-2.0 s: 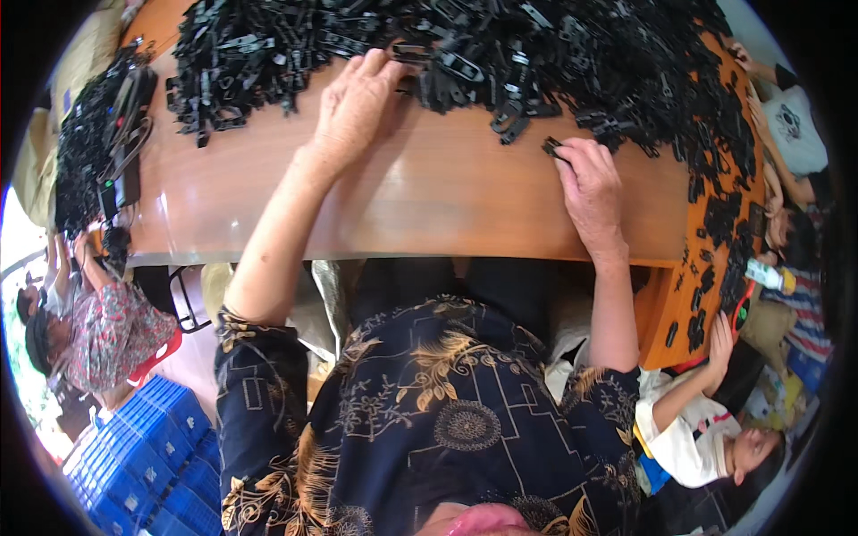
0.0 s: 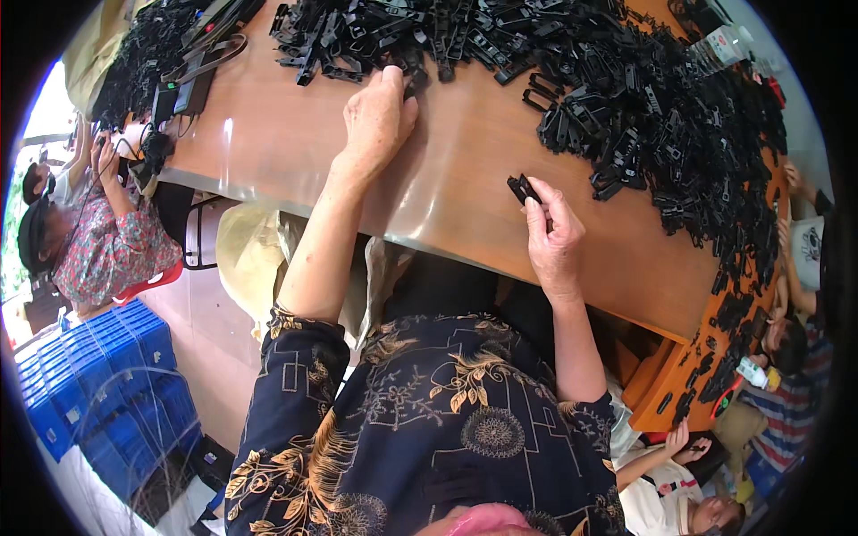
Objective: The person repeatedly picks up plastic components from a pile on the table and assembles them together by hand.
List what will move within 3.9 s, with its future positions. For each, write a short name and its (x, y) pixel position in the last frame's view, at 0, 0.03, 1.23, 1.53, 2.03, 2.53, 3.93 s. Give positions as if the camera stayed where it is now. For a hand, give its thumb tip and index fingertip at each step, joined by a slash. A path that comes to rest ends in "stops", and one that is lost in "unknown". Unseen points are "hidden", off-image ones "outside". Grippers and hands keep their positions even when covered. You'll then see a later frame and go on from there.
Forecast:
small black plastic clip piece: (523, 189) (525, 189) (507, 234) (512, 234) (525, 218) hidden hidden
long black plastic clip frame: (413, 83) (414, 89) (489, 224) (498, 227) (506, 209) (542, 236) (505, 187)
left hand: (415, 100)/(395, 89) (413, 106)/(394, 94) (494, 241)/(477, 218) (513, 241)/(509, 216) (529, 219)/(523, 178) (580, 204)/(561, 201) (502, 195)/(493, 173)
right hand: (527, 202)/(529, 186) (528, 202)/(530, 185) (513, 241)/(508, 227) (521, 244)/(520, 230) (534, 220)/(536, 214) (663, 213)/(668, 202) (642, 201)/(649, 198)

